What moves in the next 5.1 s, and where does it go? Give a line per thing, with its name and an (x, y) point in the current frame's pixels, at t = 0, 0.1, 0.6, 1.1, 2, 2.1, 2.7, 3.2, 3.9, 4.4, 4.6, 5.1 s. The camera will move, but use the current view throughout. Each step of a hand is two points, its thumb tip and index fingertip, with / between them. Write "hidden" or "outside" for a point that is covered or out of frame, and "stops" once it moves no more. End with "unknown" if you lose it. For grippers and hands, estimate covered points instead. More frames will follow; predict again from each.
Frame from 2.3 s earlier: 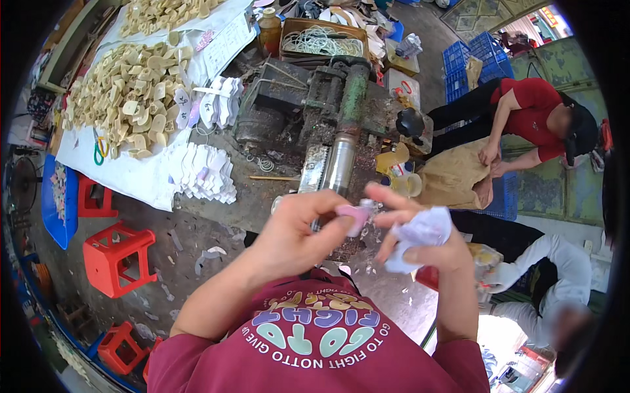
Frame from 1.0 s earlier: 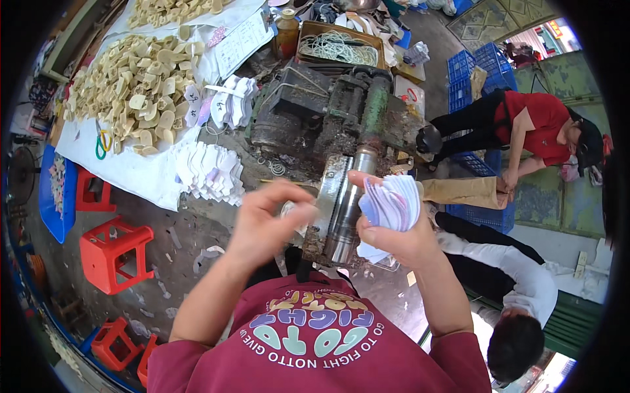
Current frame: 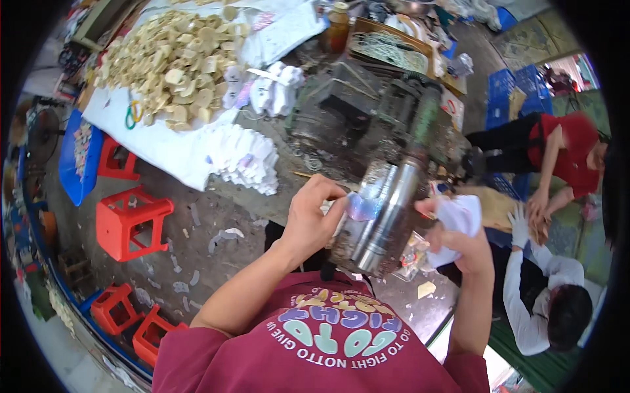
stack of white and lilac fabric cutouts: (456, 222) (461, 224) (445, 223) (425, 241) (434, 230) (446, 227) (444, 223) (424, 232) (441, 234) (457, 224) (450, 221) (426, 225)
pink-lilac fabric cutout: (362, 207) (324, 183) hidden hidden hidden hidden hidden hidden hidden hidden hidden hidden
pink-lilac fabric cutout: hidden hidden hidden hidden (404, 232) (365, 214) hidden hidden hidden hidden hidden hidden
pink-lilac fabric cutout: hidden hidden hidden hidden hidden hidden hidden hidden (409, 229) (224, 140) (216, 148) hidden
left hand: (339, 199)/(338, 193) (292, 176)/(291, 173) (205, 164)/(205, 154) (400, 250)/(398, 252) (357, 215)/(360, 203) (352, 208)/(352, 200) (204, 169)/(205, 154) (400, 245)/(401, 242) (359, 217)/(360, 202) (222, 146)/(223, 144) (202, 154)/(202, 149) (400, 238)/(398, 237)
right hand: (443, 242)/(428, 205) (452, 239)/(437, 201) (422, 247)/(420, 194) (389, 287)/(386, 203) (426, 252)/(412, 222) (431, 248)/(416, 216) (419, 253)/(411, 198) (382, 279)/(386, 202) (431, 253)/(418, 229) (462, 229)/(429, 196) (454, 233)/(418, 186) (394, 257)/(395, 190)

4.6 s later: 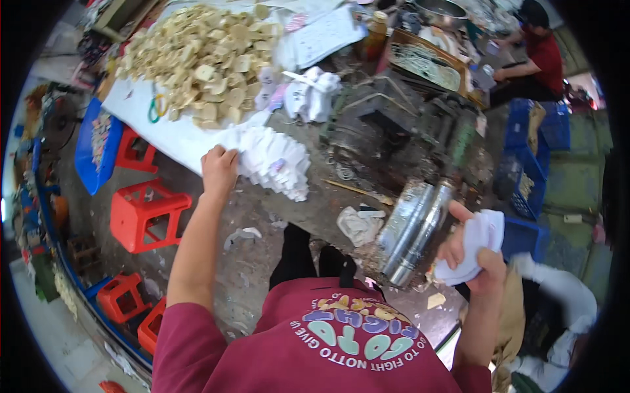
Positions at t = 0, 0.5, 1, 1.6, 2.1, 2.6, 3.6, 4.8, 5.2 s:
stack of white and lilac fabric cutouts: (478, 242) (458, 245) (478, 274) (481, 243) (492, 242) (496, 272) (480, 245) (478, 260) (474, 245)
pink-lilac fabric cutout: hidden hidden (438, 257) (376, 214) hidden hidden hidden hidden hidden
pink-lilac fabric cutout: hidden hidden (448, 294) (458, 268) (452, 255) (419, 257) (220, 157) hidden hidden
pink-lilac fabric cutout: hidden hidden hidden hidden hidden hidden hidden (449, 246) (396, 221)
left hand: (231, 155)/(232, 150) (435, 256)/(432, 255) (425, 257)/(428, 243) (343, 196)/(340, 192) (239, 164)/(236, 151) (422, 263)/(424, 260) (208, 147)/(208, 147) (406, 240)/(408, 225) (376, 210)/(374, 203)
right hand: (483, 254)/(451, 205) (428, 274)/(432, 209) (463, 296)/(451, 262) (468, 268)/(455, 233) (466, 258)/(465, 215) (471, 282)/(470, 242) (486, 244)/(462, 211) (463, 283)/(454, 251) (459, 259)/(451, 226)

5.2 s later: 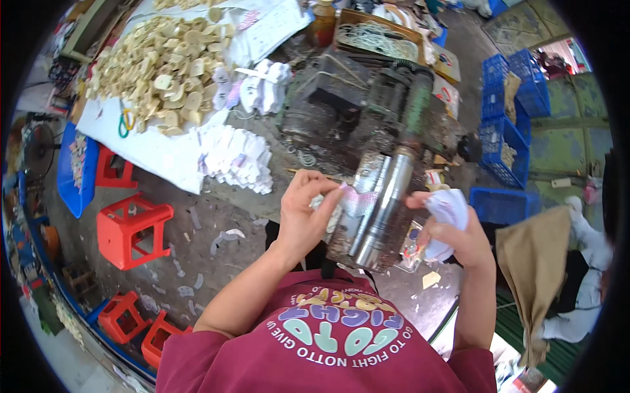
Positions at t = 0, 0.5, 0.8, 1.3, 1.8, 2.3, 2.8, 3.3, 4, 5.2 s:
stack of white and lilac fabric cutouts: (447, 216) (440, 209) (418, 221) (487, 223) (431, 221) (445, 214) (418, 221) (437, 228) (460, 237) (456, 259)
pink-lilac fabric cutout: hidden hidden hidden (398, 227) (401, 221) (229, 136) hidden hidden hidden hidden
pink-lilac fabric cutout: hidden hidden hidden hidden hidden hidden hidden hidden (395, 232) (418, 222)
left hand: (335, 192)/(332, 185) (253, 174)/(253, 167) (393, 239)/(386, 236) (388, 228)/(391, 231) (352, 209)/(355, 194) (240, 152)/(238, 150) (375, 235)/(376, 231) (419, 247)/(416, 242) (378, 228)/(378, 226) (413, 229)/(412, 224)
right hand: (432, 233)/(419, 199) (427, 232)/(414, 178) (387, 259)/(393, 186) (461, 234)/(451, 203) (423, 233)/(409, 219) (453, 213)/(419, 189) (384, 255)/(391, 184) (404, 251)/(418, 194) (445, 254)/(423, 227) (439, 272)/(423, 230)

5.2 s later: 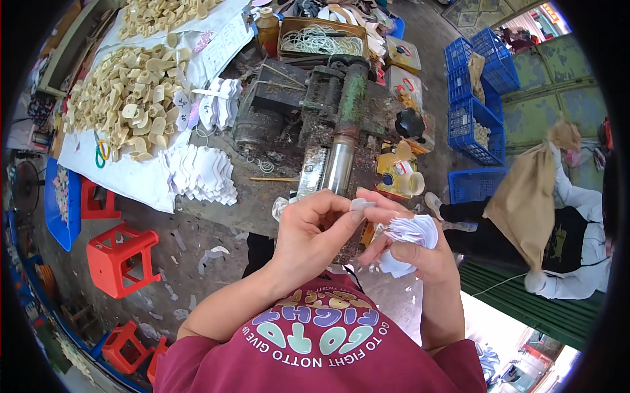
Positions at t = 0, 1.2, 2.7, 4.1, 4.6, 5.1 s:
stack of white and lilac fabric cutouts: (409, 237) (395, 197) (410, 199) (300, 191) (290, 189) (237, 202)
pink-lilac fabric cutout: (361, 205) (178, 172) hidden hidden hidden hidden
left hand: (358, 214)/(358, 209) (195, 192)/(195, 183) (214, 165)/(212, 163) (307, 202)/(315, 180) (268, 214)/(279, 167) (213, 181)/(240, 173)
right hand: (391, 253)/(369, 213) (397, 200)/(368, 166) (421, 181)/(382, 173) (328, 225)/(350, 171) (291, 187)/(285, 149) (247, 184)/(241, 163)

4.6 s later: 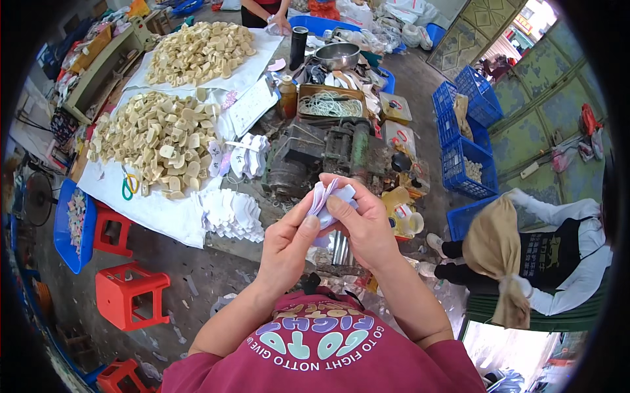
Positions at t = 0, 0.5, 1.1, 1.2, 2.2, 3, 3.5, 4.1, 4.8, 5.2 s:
stack of white and lilac fabric cutouts: (328, 204) (290, 215) (272, 235) (272, 239) (251, 213) (347, 212) (366, 206) (409, 233) (403, 211) (387, 213)
pink-lilac fabric cutout: hidden hidden hidden hidden hidden (324, 225) (340, 222) (339, 221) (331, 223) (216, 205)
left hand: (315, 220)/(318, 192) (272, 200)/(291, 196) (253, 194)/(269, 197) (245, 193)/(261, 196) (232, 199)/(254, 186) (317, 227)/(320, 218) (327, 214)/(333, 206) (331, 216)/(336, 213) (314, 221)/(311, 217) (218, 214)/(218, 208)
right hand: (331, 200)/(323, 180) (299, 201)/(296, 187) (302, 254)/(295, 248) (306, 256)/(299, 251) (266, 255)/(281, 189) (333, 225)/(322, 213) (356, 205)/(341, 195) (401, 239)/(378, 214) (396, 212)/(381, 207) (399, 199)/(366, 196)

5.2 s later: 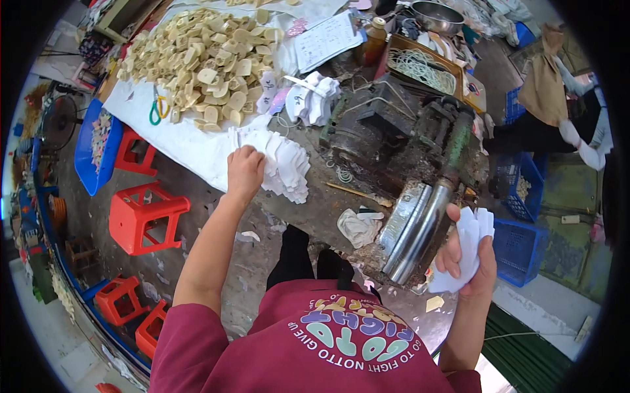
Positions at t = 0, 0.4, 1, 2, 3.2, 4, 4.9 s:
stack of white and lilac fabric cutouts: (468, 244) (448, 238) (503, 245) (474, 248) (457, 245) (458, 239) (495, 257)
pink-lilac fabric cutout: hidden (436, 238) (432, 244) (306, 140) hidden hidden hidden
left hand: (258, 159)/(259, 153) (400, 235)/(401, 233) (419, 221)/(419, 227) (288, 145)/(286, 141) (391, 224)/(399, 208) (299, 185)/(302, 174) (432, 243)/(429, 238)
right hand: (490, 238)/(449, 208) (425, 256)/(429, 206) (479, 253)/(479, 219) (470, 249)/(455, 223) (448, 255)/(437, 238) (446, 253)/(442, 208) (488, 252)/(478, 226)

